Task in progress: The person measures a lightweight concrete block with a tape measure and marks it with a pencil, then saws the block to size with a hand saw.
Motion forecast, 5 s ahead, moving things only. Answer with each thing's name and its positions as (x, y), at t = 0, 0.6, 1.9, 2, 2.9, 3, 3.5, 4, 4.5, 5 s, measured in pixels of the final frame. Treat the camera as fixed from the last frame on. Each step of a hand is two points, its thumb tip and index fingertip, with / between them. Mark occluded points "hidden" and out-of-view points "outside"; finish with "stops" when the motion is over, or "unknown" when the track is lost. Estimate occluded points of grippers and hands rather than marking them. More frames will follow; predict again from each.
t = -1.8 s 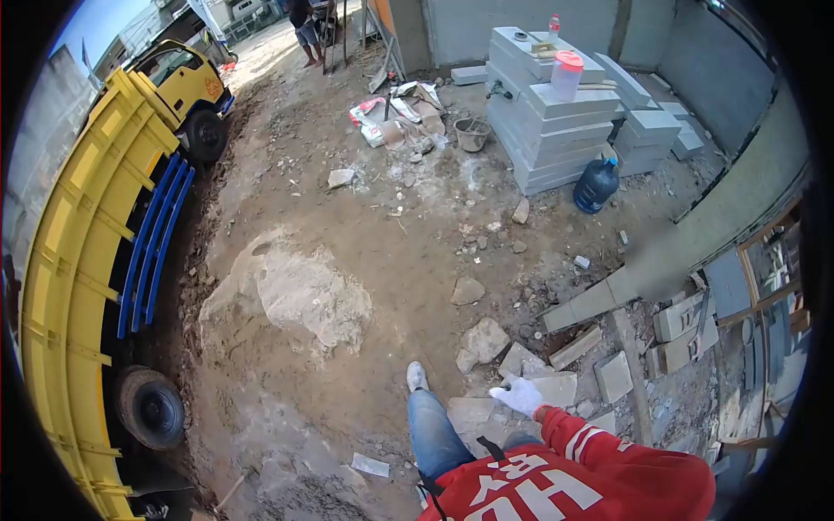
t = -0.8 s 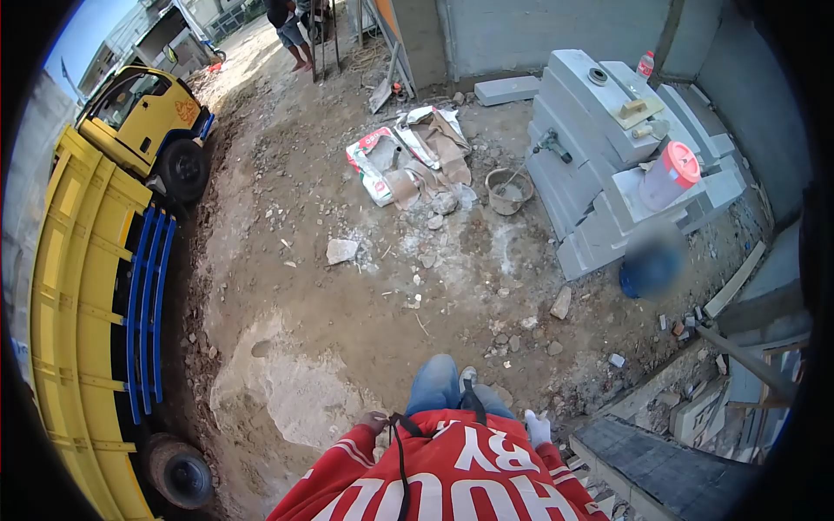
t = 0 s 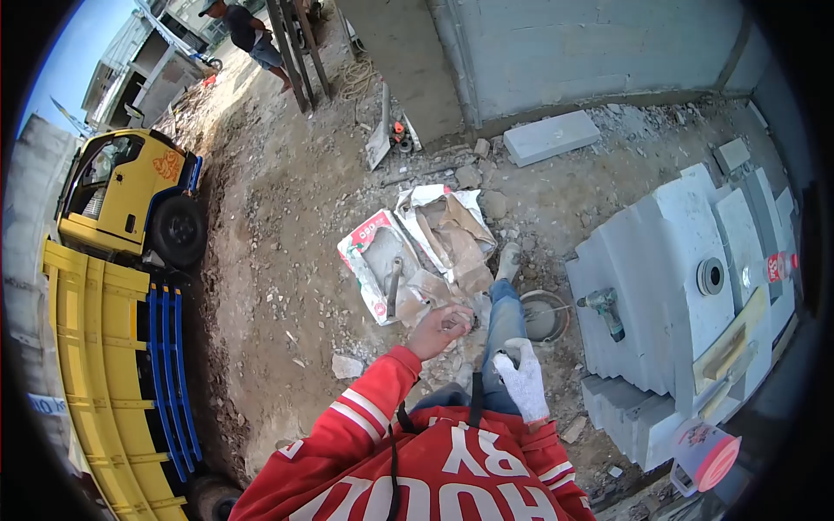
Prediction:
tape measure: (513, 353) (542, 140) (621, 173) (625, 160) (608, 149) (608, 150) (601, 142) stops
left hand: (465, 331)/(471, 318) (536, 142)/(535, 140) (606, 154)/(605, 155) (609, 140)/(609, 144) (584, 125)/(584, 126) (584, 126)/(584, 126) (580, 117)/(580, 117) stops
right hand: (499, 358)/(507, 348) (536, 135)/(542, 139) (621, 171)/(617, 173) (622, 161)/(619, 167) (607, 148)/(608, 153) (606, 149)/(607, 153) (600, 141)/(600, 144) stops

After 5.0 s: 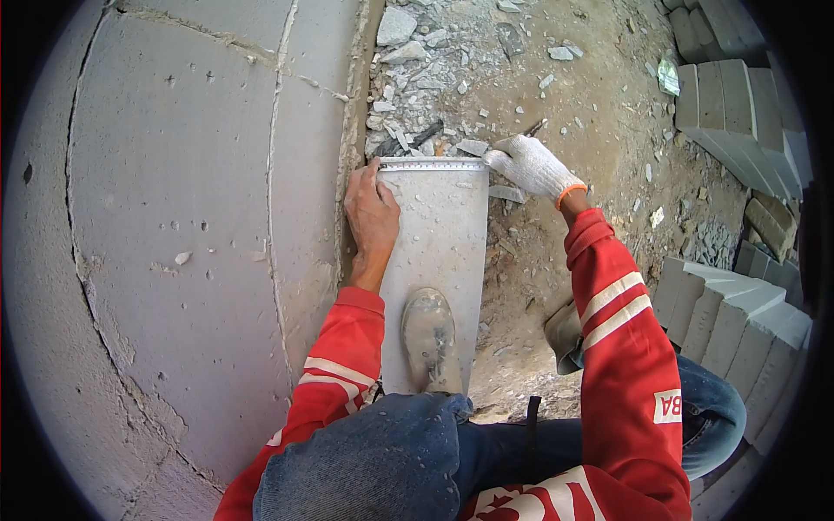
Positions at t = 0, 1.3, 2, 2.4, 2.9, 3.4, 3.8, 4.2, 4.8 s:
tape measure: (499, 159) (504, 160) (502, 165) (501, 164) (492, 154) (512, 179) (525, 162) (575, 172) (528, 185)
left hand: (379, 185)/(375, 160) (384, 198)/(374, 159) (382, 195)/(374, 160) (386, 189)/(381, 173) (392, 212)/(390, 211) (408, 193)/(405, 184) (429, 196)/(406, 157) (530, 250)/(530, 199) (438, 204)/(436, 183)
right hand: (490, 159)/(496, 158) (491, 158)/(499, 159) (491, 175)/(496, 165) (491, 170)/(494, 163) (486, 163)/(489, 156) (503, 181)/(505, 172) (515, 166)/(520, 158) (565, 147)/(561, 160) (518, 186)/(522, 178)

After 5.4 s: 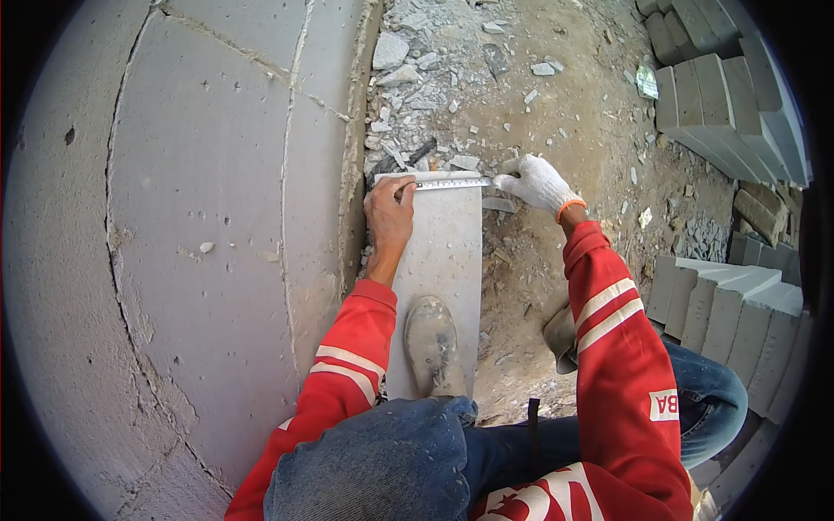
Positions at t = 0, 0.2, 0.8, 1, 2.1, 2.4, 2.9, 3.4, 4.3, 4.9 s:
tape measure: (508, 178) (510, 179) (513, 175) (509, 180) (538, 167) (649, 195) (634, 169) (628, 158) (609, 141) (613, 137)
left hand: (412, 187)/(411, 179) (415, 186)/(414, 179) (418, 181)/(417, 175) (418, 184)/(416, 175) (451, 180)/(449, 174) (538, 202)/(530, 194) (519, 179)/(511, 172) (504, 170)/(503, 163) (483, 154)/(471, 124) (484, 162)/(478, 132)
right hand: (498, 183)/(502, 177) (501, 183)/(506, 179) (503, 181)/(507, 175) (499, 183)/(499, 177) (548, 188)/(557, 180) (658, 236)/(669, 223) (647, 218)/(655, 201) (644, 215)/(655, 192) (641, 227)/(651, 192) (632, 204)/(638, 177)

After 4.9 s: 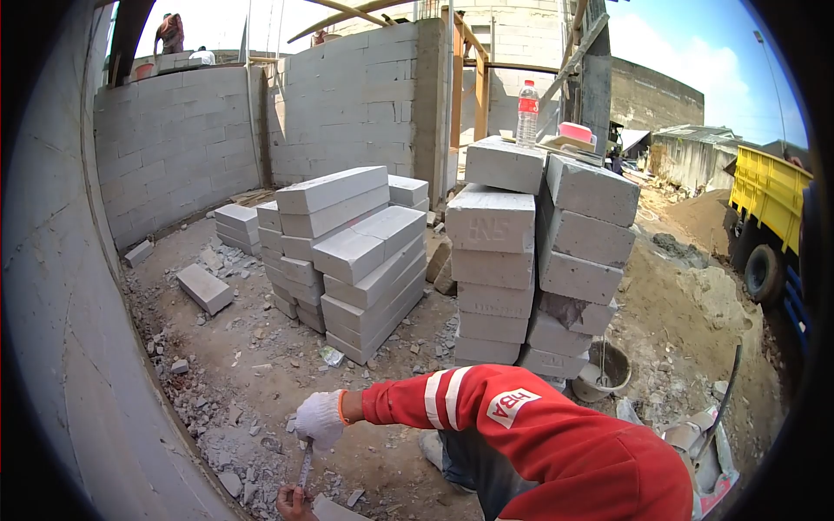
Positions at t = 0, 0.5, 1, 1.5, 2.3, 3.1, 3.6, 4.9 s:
tape measure: (308, 435) (302, 435) (296, 435) (329, 457) (329, 487) (329, 490) (326, 489) (363, 471)

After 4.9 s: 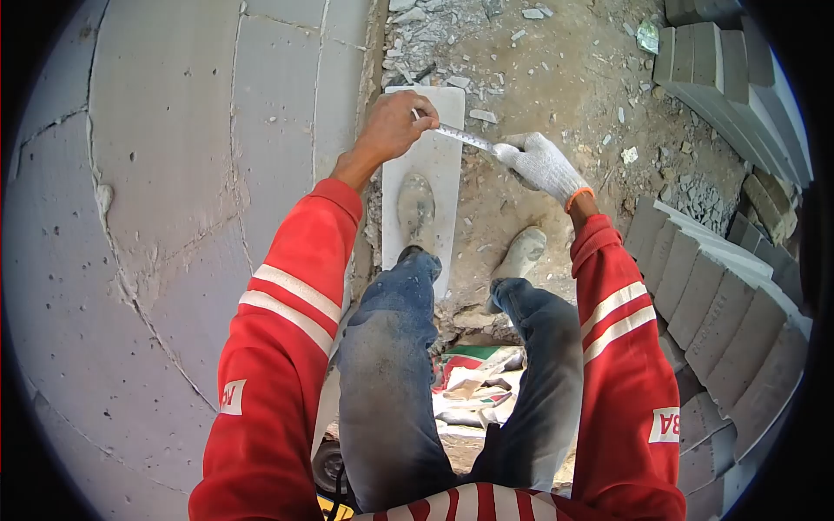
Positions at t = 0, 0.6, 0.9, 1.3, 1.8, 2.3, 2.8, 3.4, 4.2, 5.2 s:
tape measure: (509, 152) (484, 196) (471, 185) (469, 187) (467, 185) (467, 207) (462, 284) (458, 281) (458, 285) (468, 311)
left hand: (433, 120)/(429, 119) (418, 193)/(419, 193) (417, 183)/(419, 182) (420, 179)/(421, 176) (420, 181)/(420, 178) (412, 204)/(415, 203) (416, 274)/(418, 273) (411, 271)/(414, 273) (413, 279)/(413, 279) (419, 291)/(421, 286)
right hand: (495, 149)/(504, 160) (474, 199)/(480, 198) (463, 189)/(467, 186) (462, 189)/(469, 185) (462, 187)/(467, 183) (458, 211)/(465, 208) (454, 285)/(458, 282) (451, 281)/(456, 279) (451, 285)/(453, 284) (458, 321)/(469, 312)

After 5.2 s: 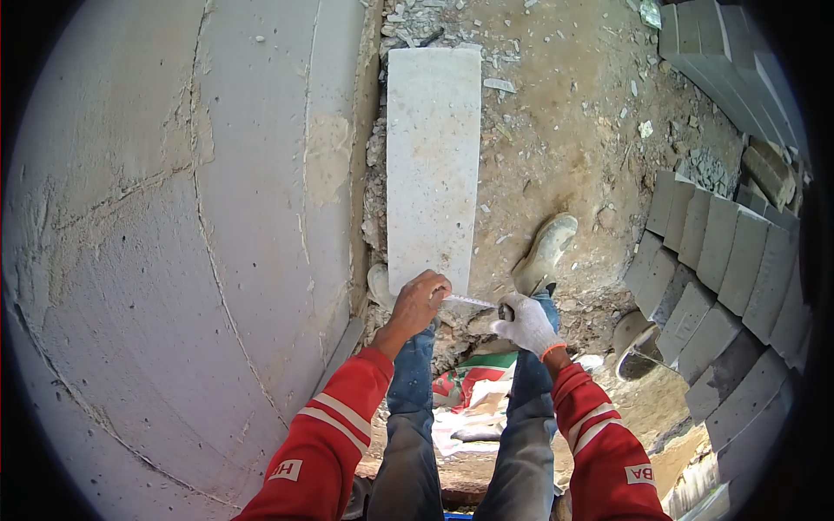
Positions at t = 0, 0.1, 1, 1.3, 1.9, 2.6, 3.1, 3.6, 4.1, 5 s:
tape measure: (506, 313) (522, 296) (586, 242) stops
light grey concrete block: (433, 169) (433, 169) (447, 176) (462, 178) (760, 327) hidden hidden hidden hidden hidden
left hand: (445, 294)/(446, 288) (448, 275)/(440, 258) (428, 279)/(403, 258) (429, 280)/(429, 269) (746, 353)/(702, 363) unknown
right hand: (495, 326)/(506, 314) (515, 306)/(524, 293) (501, 206)/(493, 209) (510, 221)/(504, 202) (700, 307)/(673, 299) unknown

